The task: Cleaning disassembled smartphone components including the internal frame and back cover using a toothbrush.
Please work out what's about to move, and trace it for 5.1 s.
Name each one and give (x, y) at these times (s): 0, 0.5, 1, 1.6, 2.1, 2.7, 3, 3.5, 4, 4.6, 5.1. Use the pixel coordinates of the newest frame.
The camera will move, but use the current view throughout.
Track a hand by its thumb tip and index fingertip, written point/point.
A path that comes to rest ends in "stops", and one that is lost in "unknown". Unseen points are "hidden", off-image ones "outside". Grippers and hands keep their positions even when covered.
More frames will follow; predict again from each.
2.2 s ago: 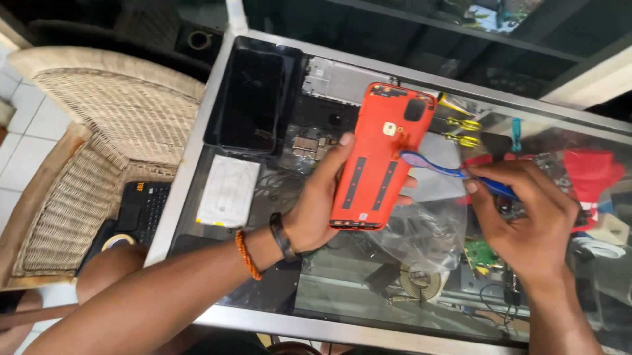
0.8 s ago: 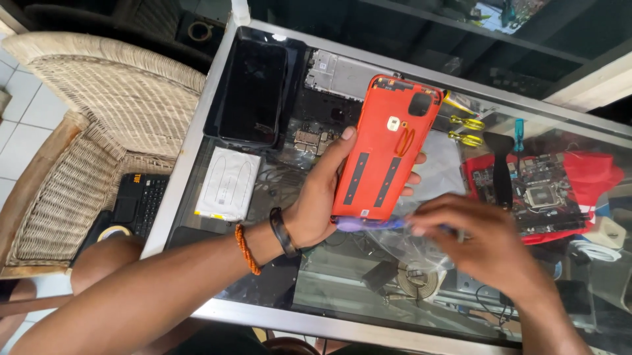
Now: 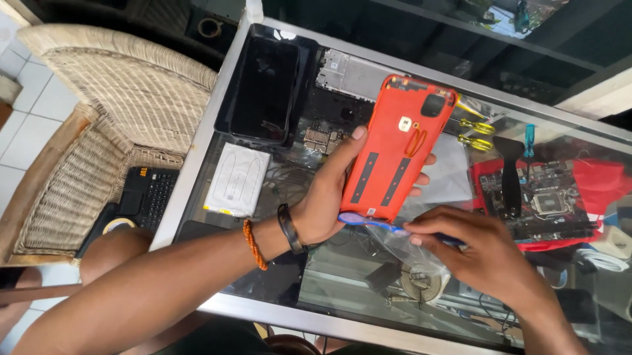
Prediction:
orange phone back cover: (396, 151) (395, 149) (397, 151) (398, 156) (407, 175) (413, 183) (411, 175) (412, 174) (416, 174) (406, 151) (394, 131)
blue toothbrush: (405, 230) (406, 226) (409, 225) (422, 220) (499, 179) (518, 168) (565, 166) (565, 158) (504, 171) (456, 197) (416, 219)
left hand: (360, 129)/(424, 142) (358, 126)/(421, 145) (359, 126)/(425, 141) (367, 131)/(428, 149) (381, 148)/(435, 167) (392, 154)/(442, 181) (388, 147)/(439, 170) (388, 146)/(439, 169) (391, 150)/(437, 169) (370, 130)/(428, 142) (351, 110)/(420, 128)
right hand: (413, 242)/(404, 229) (421, 241)/(411, 226) (425, 237)/(415, 225) (439, 233)/(435, 218) (503, 185)/(521, 182) (525, 170)/(534, 173) (577, 172)/(586, 172) (571, 166)/(581, 170) (527, 174)/(538, 176) unknown

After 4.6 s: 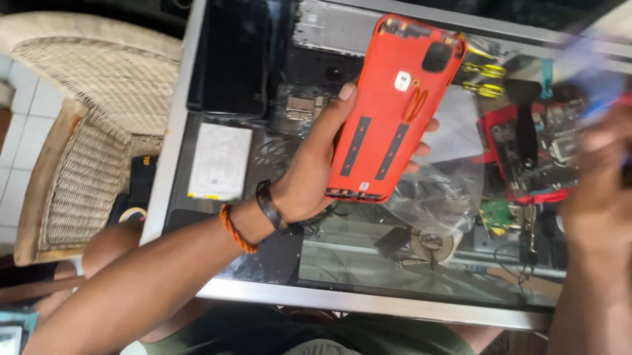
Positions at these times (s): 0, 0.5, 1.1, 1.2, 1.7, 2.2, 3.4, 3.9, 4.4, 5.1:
orange phone back cover: (394, 110) (378, 88) (411, 116) (412, 116) (454, 89) (432, 116) (420, 112) (421, 114) (418, 124) (418, 121)
blue toothbrush: (460, 156) (416, 185) (471, 120) (469, 118) (520, 98) (475, 131) (500, 115) (486, 128) (478, 140) (509, 117)
left hand: (345, 90)/(421, 97) (321, 68)/(410, 80) (349, 91)/(403, 98) (357, 93)/(403, 95) (386, 136)/(377, 80) (433, 209)/(408, 78) (373, 108)/(442, 125) (374, 109)/(440, 125) (375, 113)/(440, 139) (375, 117)/(439, 137)

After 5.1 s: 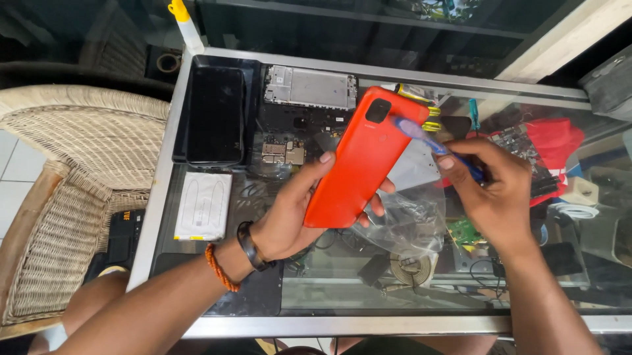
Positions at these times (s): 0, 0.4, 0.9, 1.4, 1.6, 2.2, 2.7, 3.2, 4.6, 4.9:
orange phone back cover: (364, 158) (375, 167) (370, 167) (373, 159) (378, 160) (375, 163) (384, 166) (343, 132) (377, 209) (352, 205)
blue toothbrush: (439, 149) (430, 154) (446, 149) (476, 142) (462, 150) (474, 134) (446, 140) (395, 187) (531, 156) (524, 159)
left hand: (329, 158)/(385, 169) (342, 166)/(391, 174) (348, 174)/(385, 179) (347, 178)/(376, 156) (358, 194)/(379, 154) (361, 202)/(375, 158) (352, 207)/(379, 167) (301, 143)/(360, 140) (364, 248)/(379, 179) (342, 236)/(357, 171)
right hand: (440, 162)/(441, 154) (435, 163)/(442, 151) (451, 165)/(449, 159) (462, 164)/(456, 154) (464, 170)/(452, 162) (470, 154)/(464, 150) (459, 154)/(452, 151) (416, 187)/(410, 182) (535, 160)/(530, 160) (524, 161)/(527, 156)

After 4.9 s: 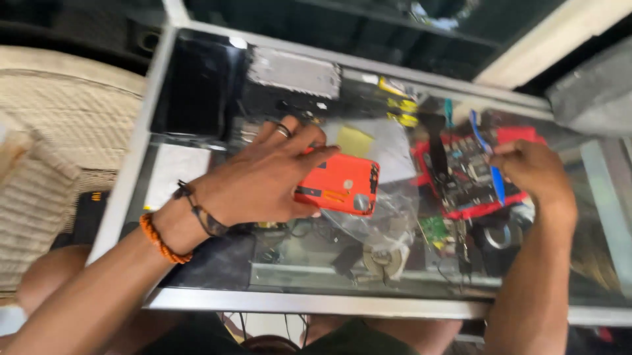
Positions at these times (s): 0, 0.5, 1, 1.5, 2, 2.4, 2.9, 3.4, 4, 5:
orange phone back cover: (326, 182) (288, 192) (282, 193) (282, 194) (263, 200) (204, 152) (300, 69) stops
white phone battery: (178, 175) (178, 175) (178, 175) (178, 175) (178, 175) (178, 175) (178, 175) (178, 175) (178, 175) (346, 169)
left hand: (314, 212)/(334, 150) (280, 223)/(298, 163) (278, 227)/(293, 164) (262, 226)/(279, 161) (240, 228)/(265, 162) (180, 195)/(199, 107) (279, 90)/(302, 37) (281, 93)/(303, 43) (202, 156)/(152, 107) (321, 158)/(345, 150)
right hand: (490, 158)/(493, 155) (487, 160)/(496, 159) (492, 157)/(498, 155) (493, 154)/(499, 153) (407, 109)/(410, 95) (335, 81)/(328, 74) (405, 78)/(397, 77) (422, 71)/(414, 69) (434, 64)/(426, 65) (375, 169)/(367, 151)

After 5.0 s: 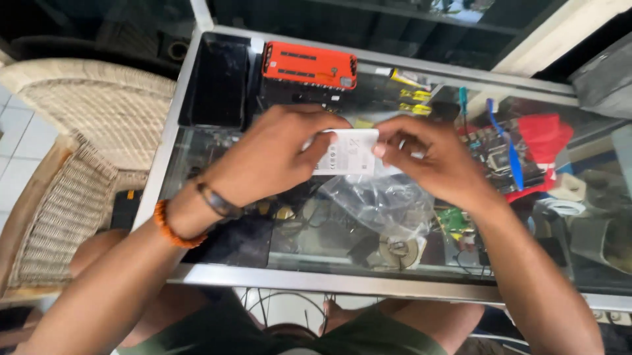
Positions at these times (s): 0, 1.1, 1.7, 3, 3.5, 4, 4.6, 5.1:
white phone battery: (354, 152) (360, 134) (358, 137) (355, 130) (341, 139) (349, 154) (372, 147) (358, 141)
left hand: (328, 138)/(350, 131) (330, 132)/(346, 111) (332, 133)/(344, 119) (332, 135)/(344, 125) (338, 141)/(362, 140) (349, 185)/(364, 160) (359, 184)/(374, 142) (346, 152)/(357, 141)
right hand: (380, 150)/(373, 134) (401, 156)/(398, 150) (398, 157)/(398, 150) (395, 156)/(389, 150) (388, 160)/(383, 152) (386, 156)/(379, 158) (391, 161)/(386, 151) (367, 173)/(361, 168)

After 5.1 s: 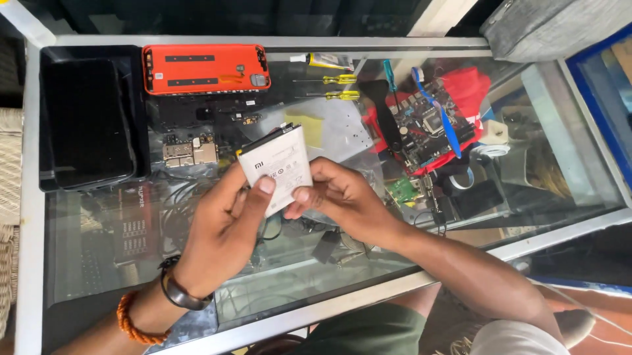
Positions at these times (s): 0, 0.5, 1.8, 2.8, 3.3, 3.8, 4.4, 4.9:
blue toothbrush: (439, 111) (439, 111) (439, 111) (439, 111) (435, 111) (388, 85) (343, 134) (341, 152)
white phone battery: (276, 169) (259, 170) (279, 187) (258, 188) (254, 186) (253, 191) (252, 190) (244, 186)
left hand: (267, 184)/(278, 161) (244, 164)/(259, 116) (255, 174)/(284, 152) (242, 164)/(266, 141) (232, 161)/(257, 147) (233, 163)/(260, 149) (230, 162)/(259, 149) (217, 158)/(248, 142)
right hand: (299, 197)/(292, 188) (321, 164)/(315, 165) (313, 178)/(314, 182) (369, 116)/(358, 111) (433, 109)/(435, 101) (391, 97)/(390, 84) (353, 149)/(344, 145) (355, 161)/(344, 157)

